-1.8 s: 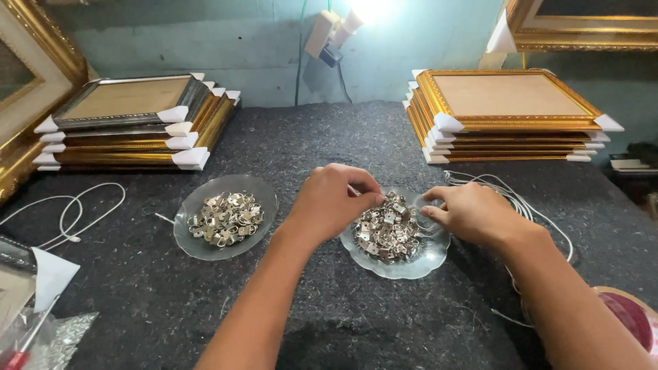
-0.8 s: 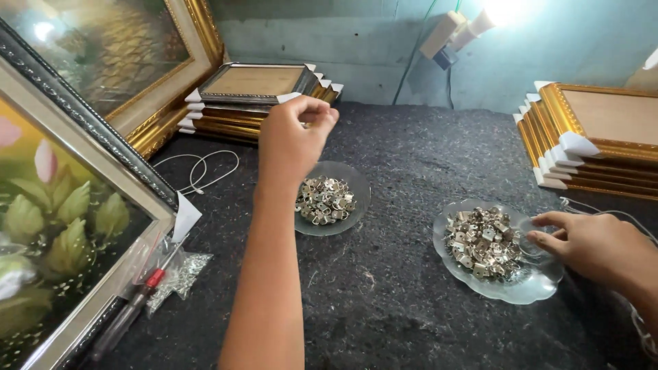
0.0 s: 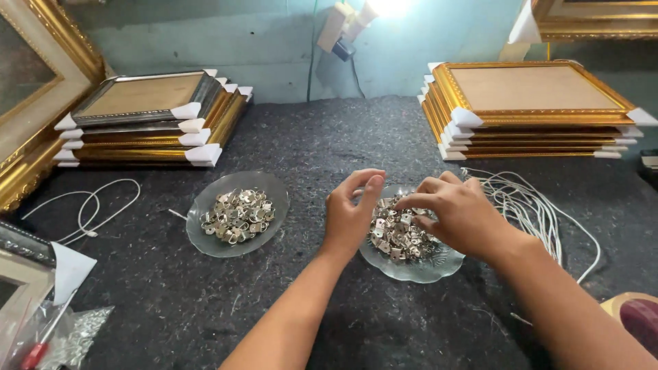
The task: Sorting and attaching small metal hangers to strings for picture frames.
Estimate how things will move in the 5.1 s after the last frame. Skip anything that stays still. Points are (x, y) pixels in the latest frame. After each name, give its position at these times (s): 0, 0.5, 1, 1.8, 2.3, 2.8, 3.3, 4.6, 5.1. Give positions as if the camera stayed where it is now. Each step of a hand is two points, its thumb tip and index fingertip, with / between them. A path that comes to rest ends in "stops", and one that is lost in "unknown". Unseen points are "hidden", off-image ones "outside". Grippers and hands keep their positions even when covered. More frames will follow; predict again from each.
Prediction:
small silver hanger plate: hidden (410, 198) (396, 183) (398, 192) stops
left hand: (381, 177)/(386, 174) (408, 210)/(406, 196) (385, 187)/(389, 181) (390, 200)/(393, 191) (385, 197)/(390, 185) stops
right hand: (416, 218)/(403, 210) (421, 201)/(417, 204) (410, 249)/(412, 235) (428, 218)/(430, 214) (433, 208)/(428, 201) (435, 198)/(432, 200) (417, 210)/(415, 219) (426, 220)/(430, 215) (427, 214)/(424, 211)

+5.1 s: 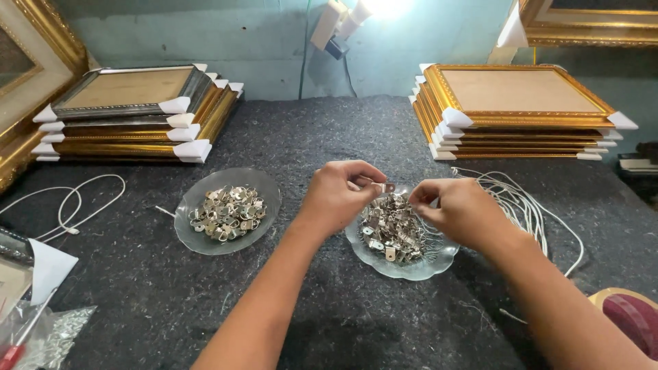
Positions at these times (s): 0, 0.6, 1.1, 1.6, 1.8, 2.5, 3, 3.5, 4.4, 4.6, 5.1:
small silver hanger plate: (389, 187) (389, 191) (389, 187) (388, 180) (388, 182) (398, 180) (399, 175) (399, 165) (408, 172) (408, 168) (404, 164)
small metal hanger ring: hidden hidden (406, 197) (406, 188) (411, 188) (405, 177) (405, 173) (406, 165) hidden hidden hidden
left hand: (378, 193)/(384, 181) (379, 196)/(385, 184) (379, 192)/(385, 180) (374, 182)/(382, 171) (375, 184)/(384, 172) (388, 186)/(391, 173) (392, 173)/(387, 167) (404, 169)/(393, 153) (408, 177)/(403, 162) (407, 176)/(404, 168) (399, 173)/(399, 169)
right hand: (419, 212)/(416, 209) (402, 221)/(403, 214) (410, 202)/(410, 200) (410, 193)/(402, 185) (418, 190)/(408, 184) (409, 179)/(408, 169) (406, 183)/(406, 162) (406, 179)/(409, 158) (414, 160)/(407, 166) (413, 158)/(411, 165) (407, 170)/(414, 157)

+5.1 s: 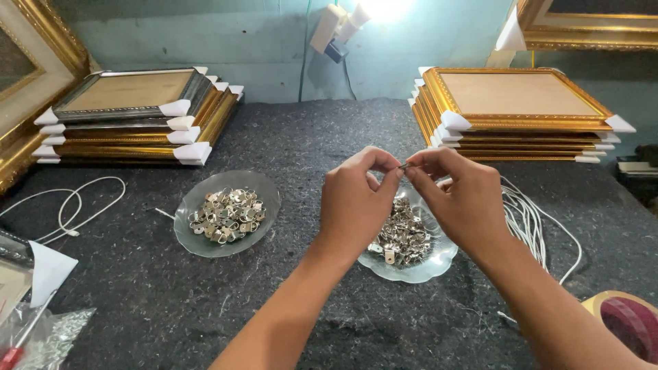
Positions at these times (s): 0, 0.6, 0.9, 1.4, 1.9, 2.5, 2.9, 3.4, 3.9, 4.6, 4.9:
small silver hanger plate: (402, 166) (403, 169) (406, 182) (409, 180) (419, 160) (405, 170) (381, 194) (211, 171) (189, 153) hidden hidden
left hand: (397, 175)/(397, 171) (401, 170)/(404, 166) (401, 177)/(400, 186) (403, 177)/(398, 185) (412, 167)/(416, 186) (405, 180)/(404, 189) (374, 198)/(371, 197) (204, 174)/(201, 180) (180, 149)/(191, 172) (376, 219)/(389, 227) (366, 220)/(372, 219)
right hand: (405, 173)/(412, 160) (411, 180)/(407, 179) (413, 185)/(410, 195) (415, 186)/(417, 203) (432, 159)/(420, 169) (412, 169)/(404, 185) (416, 229)/(409, 218) (398, 234)/(390, 230) (396, 241)/(384, 231) (409, 195)/(406, 194) (413, 211)/(409, 208)

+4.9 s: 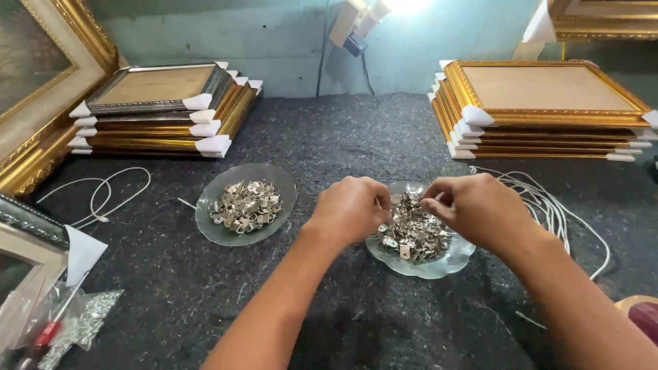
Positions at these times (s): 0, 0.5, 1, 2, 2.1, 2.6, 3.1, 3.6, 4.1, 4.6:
small silver hanger plate: hidden hidden (380, 204) (412, 193) (414, 189) (399, 181) (396, 184) (396, 187) (397, 189) (397, 196)
left hand: (381, 216)/(388, 215) (385, 212)/(392, 211) (393, 209)/(397, 204) (414, 202)/(411, 188) (413, 194)/(415, 183) (392, 188)/(397, 175) (392, 189)/(396, 179) (393, 194)/(396, 184) (391, 194)/(397, 184) (389, 202)/(398, 189)
right hand: (430, 208)/(426, 205) (432, 212)/(434, 205) (432, 212)/(429, 201) (419, 186)/(417, 176) (418, 181)/(415, 175) (439, 209)/(435, 208) (425, 216)/(423, 209) (430, 208)/(432, 205) (428, 234)/(423, 229) (432, 221)/(433, 212)

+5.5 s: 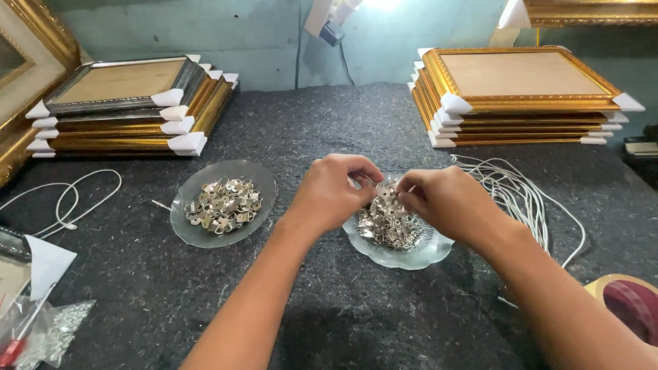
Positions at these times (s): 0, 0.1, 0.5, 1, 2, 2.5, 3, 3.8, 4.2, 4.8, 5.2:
right hand: (406, 202)/(403, 198) (411, 191)/(407, 187) (419, 221)/(418, 218) (385, 229)/(390, 202) (395, 187)/(410, 121) (400, 182)/(406, 130) (398, 183)/(401, 132) (397, 194)/(394, 160) (403, 202)/(393, 176) (404, 221)/(395, 210) (402, 192)/(394, 198)

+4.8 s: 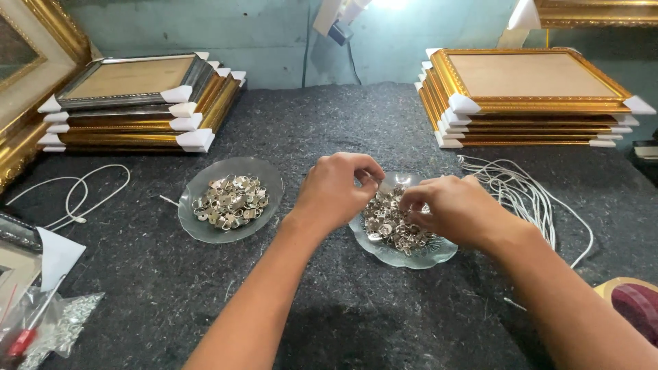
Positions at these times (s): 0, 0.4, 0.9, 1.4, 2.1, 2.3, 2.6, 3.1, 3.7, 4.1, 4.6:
small silver hanger plate: (382, 186) (382, 186) (380, 187) (381, 187) (387, 188) (391, 192) (388, 190) (386, 183) (385, 174) (384, 168) (379, 172)
left hand: (372, 188)/(384, 181) (373, 191)/(385, 185) (372, 187)/(383, 181) (373, 187)/(384, 182) (378, 189)/(386, 182) (383, 193)/(390, 187) (378, 187)/(386, 180) (397, 182)/(407, 178) (405, 184)/(408, 188) (378, 173)/(384, 157) (372, 178)/(377, 168)
right hand: (410, 221)/(402, 210) (409, 192)/(400, 198) (407, 202)/(398, 166) (404, 196)/(400, 173) (402, 186)/(405, 196) (405, 198)/(403, 195) (402, 194)/(402, 194) (407, 209)/(411, 203) (408, 209)/(415, 207) (415, 209)/(414, 202) (405, 205)/(402, 196)

